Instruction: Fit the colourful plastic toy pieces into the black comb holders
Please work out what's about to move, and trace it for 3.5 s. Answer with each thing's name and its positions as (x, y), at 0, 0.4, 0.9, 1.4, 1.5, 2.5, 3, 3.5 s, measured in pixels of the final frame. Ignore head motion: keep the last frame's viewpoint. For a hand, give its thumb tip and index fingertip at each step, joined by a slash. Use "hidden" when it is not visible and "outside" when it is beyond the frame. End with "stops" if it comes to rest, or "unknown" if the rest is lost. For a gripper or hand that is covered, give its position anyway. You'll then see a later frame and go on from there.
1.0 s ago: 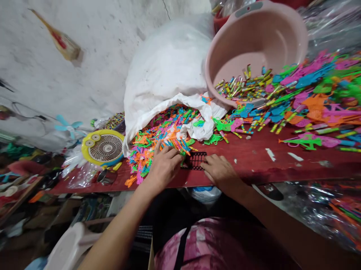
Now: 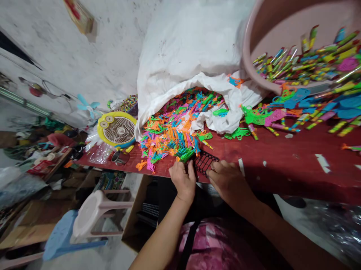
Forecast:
black comb holder filled with colourful toy pieces: (195, 154) (195, 153) (193, 153) (194, 150) (193, 150) (185, 155) (177, 153) (178, 153)
left hand: (189, 162)/(188, 168) (189, 160)/(189, 165) (190, 160)/(188, 164) (190, 158)/(190, 160) (190, 158)/(190, 160) (169, 155)/(166, 144) (171, 154)/(172, 145) (172, 144)/(176, 146)
right hand: (210, 175)/(211, 180) (208, 175)/(208, 179) (209, 176)/(207, 177) (207, 176)/(206, 179) (208, 176)/(205, 178) (195, 145)/(191, 138) (169, 139)/(169, 134) (165, 142)/(170, 141)

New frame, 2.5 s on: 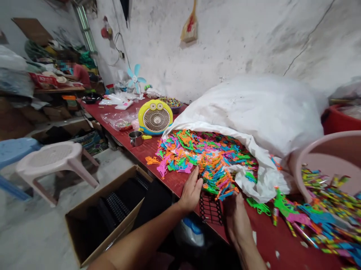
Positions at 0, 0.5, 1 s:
black comb holder filled with colourful toy pieces: (214, 191) (211, 185) (209, 184)
left hand: (200, 180)/(198, 167) (200, 178)/(203, 172) (204, 171)/(204, 174)
right hand: (236, 193)/(227, 181) (221, 172)/(218, 165) (210, 169)/(209, 169)

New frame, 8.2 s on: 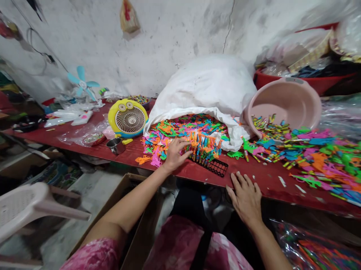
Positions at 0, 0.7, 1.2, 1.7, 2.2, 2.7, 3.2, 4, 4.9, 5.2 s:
black comb holder filled with colourful toy pieces: (206, 155) (206, 155) (213, 159) (217, 160) (217, 160) (220, 161) (221, 161) (224, 160) stops
left hand: (193, 150)/(191, 143) (197, 152)/(196, 137) (209, 162)/(201, 151) (211, 163)/(205, 156) (212, 167)/(209, 152) (213, 159)/(213, 156) stops
right hand: (230, 186)/(232, 175) (229, 187)/(232, 176) (228, 183)/(227, 177) (211, 174)/(210, 172) (210, 172)/(210, 174) (220, 177)/(217, 176) (217, 176)/(214, 175) (211, 172)/(211, 172) (216, 163)/(214, 168) (217, 164)/(215, 168)

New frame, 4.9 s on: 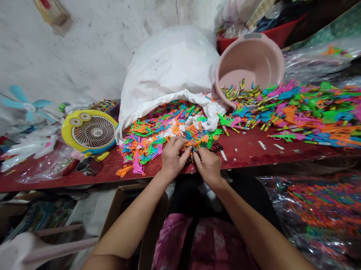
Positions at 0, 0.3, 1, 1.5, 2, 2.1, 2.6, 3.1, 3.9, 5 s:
left hand: (191, 147)/(189, 143) (190, 149)/(189, 145) (192, 148)/(190, 147) (192, 149)/(192, 148) (191, 149)/(190, 140) (192, 149)/(193, 142) (193, 147)/(194, 142) (196, 148)/(194, 134) (199, 144)/(199, 144) (200, 144)/(195, 149)
right hand: (194, 151)/(195, 156) (195, 151)/(196, 155) (197, 154)/(196, 156) (199, 159)/(196, 160) (203, 156)/(202, 157) (207, 155)/(205, 155) (208, 154)/(206, 154) (211, 151)/(210, 147) (212, 152)/(208, 147) (204, 154)/(203, 154)

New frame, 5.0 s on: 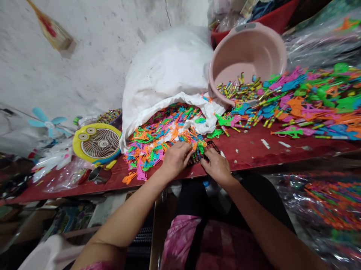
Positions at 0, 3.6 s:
black comb holder filled with colourful toy pieces: (196, 149) (175, 156)
right hand: (203, 158)/(202, 157) (200, 147)/(199, 136)

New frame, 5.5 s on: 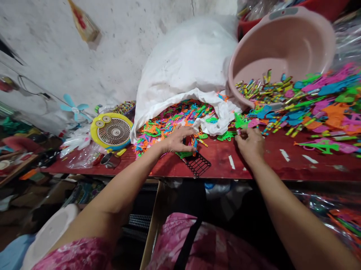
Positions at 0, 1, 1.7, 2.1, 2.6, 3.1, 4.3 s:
black comb holder filled with colourful toy pieces: (191, 155) (188, 151) (181, 149) (183, 150) (182, 150) (181, 149) (189, 147)
left hand: (195, 149)/(199, 138) (189, 165)/(177, 154) (183, 154)/(184, 149) (183, 157)/(184, 154) (183, 157)/(185, 152) (183, 155)/(185, 152) (176, 154)/(176, 149)
right hand: (239, 136)/(239, 134) (201, 153)/(197, 150) (189, 158)/(191, 159) (185, 160)/(192, 165) (180, 157)/(187, 160) (179, 155)/(185, 158) (187, 156)/(207, 135)

